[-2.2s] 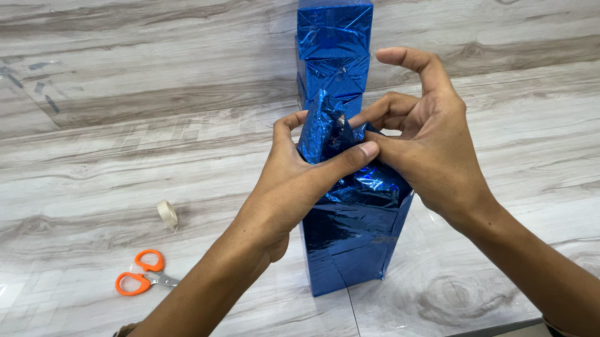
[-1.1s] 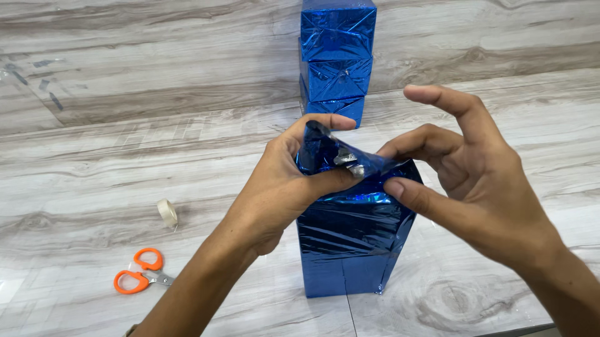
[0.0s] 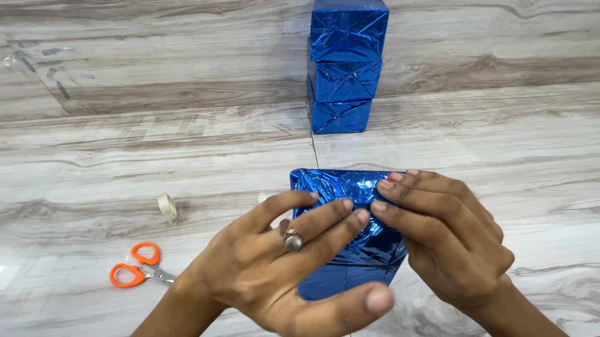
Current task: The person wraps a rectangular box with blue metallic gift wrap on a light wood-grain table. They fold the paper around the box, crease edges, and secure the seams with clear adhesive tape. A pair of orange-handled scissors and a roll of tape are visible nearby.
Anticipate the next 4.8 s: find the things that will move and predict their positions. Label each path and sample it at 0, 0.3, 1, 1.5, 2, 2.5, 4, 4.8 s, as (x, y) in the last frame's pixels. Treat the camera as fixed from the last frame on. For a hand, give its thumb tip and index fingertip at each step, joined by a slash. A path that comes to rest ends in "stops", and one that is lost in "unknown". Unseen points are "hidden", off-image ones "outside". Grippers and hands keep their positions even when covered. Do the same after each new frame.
box wrapped in blue metallic paper: (352, 236) (350, 233) (348, 228) (346, 228) (351, 226) (357, 220) (351, 227) (354, 218)
left hand: (355, 287)/(385, 289) (314, 218)/(304, 154) (327, 160)/(338, 138) (326, 144)/(326, 140) (378, 158)/(313, 110) (366, 173)/(321, 118) (340, 161)/(303, 113) (342, 173)/(308, 135)
right hand: (381, 204)/(383, 198) (379, 192)/(375, 184) (381, 176)/(385, 179) (381, 168)/(392, 169) (393, 162)/(395, 153) (393, 149)/(392, 116) (370, 218)/(373, 209) (425, 220)/(417, 196)

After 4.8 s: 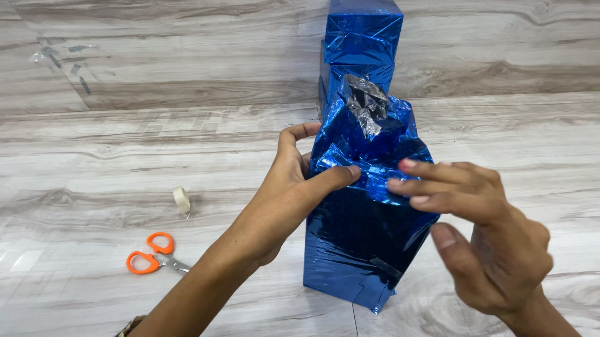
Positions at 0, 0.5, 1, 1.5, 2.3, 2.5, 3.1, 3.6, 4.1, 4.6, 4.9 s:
box wrapped in blue metallic paper: (364, 213) (363, 215) (362, 216) (364, 225) (380, 238) (386, 243) (384, 234) (387, 226) (385, 231) (379, 227) (379, 225)
left hand: (353, 170)/(320, 133) (350, 156)/(331, 126) (338, 160)/(315, 156) (333, 180)/(339, 171) (339, 227)/(352, 205) (349, 255)/(359, 222) (361, 236)/(343, 190) (384, 168)/(341, 109) (425, 171)/(341, 102) (400, 201)/(314, 128) (418, 212)/(316, 122)
right hand: (434, 216)/(427, 192) (386, 222)/(393, 161) (375, 227)/(382, 167) (383, 227)/(396, 168) (451, 221)/(505, 186) (443, 222)/(504, 203) (462, 221)/(480, 187) outside/(518, 165) (466, 219)/(425, 192) (409, 193)/(401, 125) (380, 173)/(383, 109)

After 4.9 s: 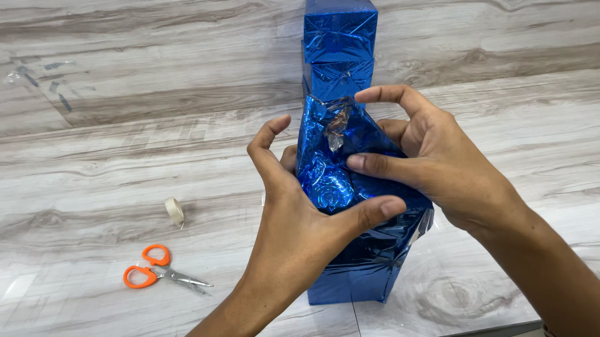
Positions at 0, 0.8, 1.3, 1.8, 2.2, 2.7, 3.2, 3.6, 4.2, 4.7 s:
box wrapped in blue metallic paper: (358, 215) (359, 216) (357, 218) (358, 220) (356, 219) (355, 221) (354, 223) (356, 223) (356, 227) (356, 231)
left hand: (390, 198)/(288, 120) (360, 170)/(310, 104) (370, 183)/(310, 123) (368, 178)/(314, 129) (360, 169)/(316, 116) (359, 172)/(330, 121) (358, 172)/(344, 132) (356, 176)/(341, 130) (345, 172)/(315, 133) (339, 168)/(335, 147)
right hand: (356, 164)/(355, 101) (380, 184)/(364, 156) (377, 179)/(360, 169) (373, 160)/(365, 149) (378, 157)/(370, 145) (393, 167)/(394, 147) (372, 167)/(365, 154) (371, 170)/(366, 148) (360, 175)/(360, 160) (371, 178)/(362, 160)

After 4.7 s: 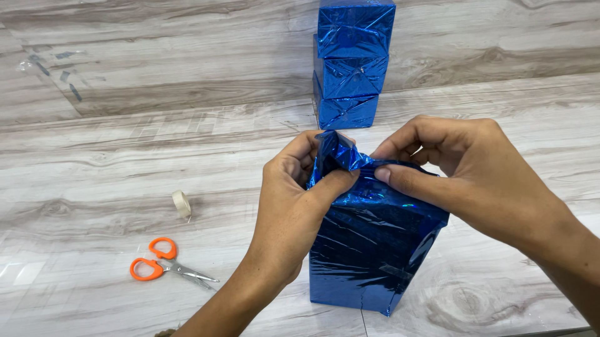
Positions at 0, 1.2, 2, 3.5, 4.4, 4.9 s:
box wrapped in blue metallic paper: (369, 234) (361, 242) (362, 205) (356, 195) stops
left hand: (354, 169)/(350, 147) (335, 191)/(340, 158) (341, 157)/(355, 137) (322, 160)/(318, 127) (312, 157)/(326, 138) (332, 136)/(338, 118)
right hand: (386, 180)/(377, 161) (381, 190)/(378, 178) (381, 145)/(375, 137) (375, 165)/(375, 149) (375, 165)/(376, 148) (374, 167)/(374, 141)

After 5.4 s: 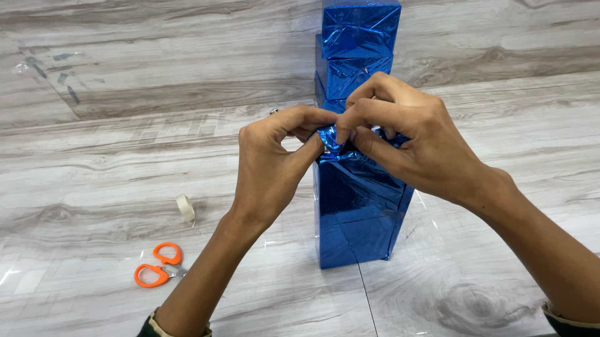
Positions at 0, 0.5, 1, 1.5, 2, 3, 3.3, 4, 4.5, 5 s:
box wrapped in blue metallic paper: (360, 199) (360, 200) (360, 200) (361, 202) (359, 207) (360, 235) (356, 257) (383, 256) (389, 258) (399, 265)
strip of clear adhesive tape: hidden hidden hidden hidden hidden hidden hidden (528, 295) (528, 295) (502, 293)
left hand: (322, 137)/(336, 121) (322, 143)/(330, 127) (330, 149)/(326, 122) (353, 181)/(331, 130) (356, 182)/(349, 152) (314, 162)/(315, 160) (321, 191)/(321, 188) (360, 201)/(359, 192) (367, 205)/(366, 198) (375, 205)/(374, 199)
right hand: (351, 136)/(343, 138) (348, 140)/(341, 144) (346, 148)/(348, 120) (356, 149)/(358, 152) (371, 162)/(361, 167) (396, 184)/(387, 156) (513, 214)/(501, 202) (594, 310)/outside (573, 300)/(569, 294) (522, 292)/(513, 277)

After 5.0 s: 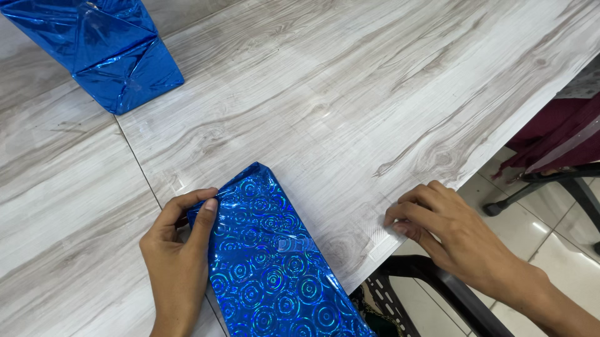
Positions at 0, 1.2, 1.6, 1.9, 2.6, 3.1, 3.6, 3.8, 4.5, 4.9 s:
box wrapped in blue metallic paper: (272, 267) (284, 274) (279, 279) (272, 275) (274, 277) (272, 277) (273, 285) (282, 293) (280, 297) (277, 301)
strip of clear adhesive tape: (383, 236) (406, 221) (247, 212) (240, 207) (253, 209) (243, 207) (252, 211) hidden hidden hidden
left hand: (214, 204)/(214, 193) (229, 215)/(203, 192) (235, 228)/(193, 191) (233, 229)/(186, 192) (233, 231)/(185, 194) (238, 233)/(166, 196) (240, 237)/(175, 197) (235, 237)/(180, 196) (227, 244)/(227, 222) (225, 245)/(233, 233)
right hand: (399, 231)/(389, 215) (420, 222)/(414, 223) (248, 212)/(247, 206) (234, 220)/(230, 200) (247, 215)/(227, 158) (224, 205)/(222, 171) (232, 212)/(210, 188) (243, 185)/(228, 154) (271, 239)/(268, 187) (269, 243)/(254, 203)

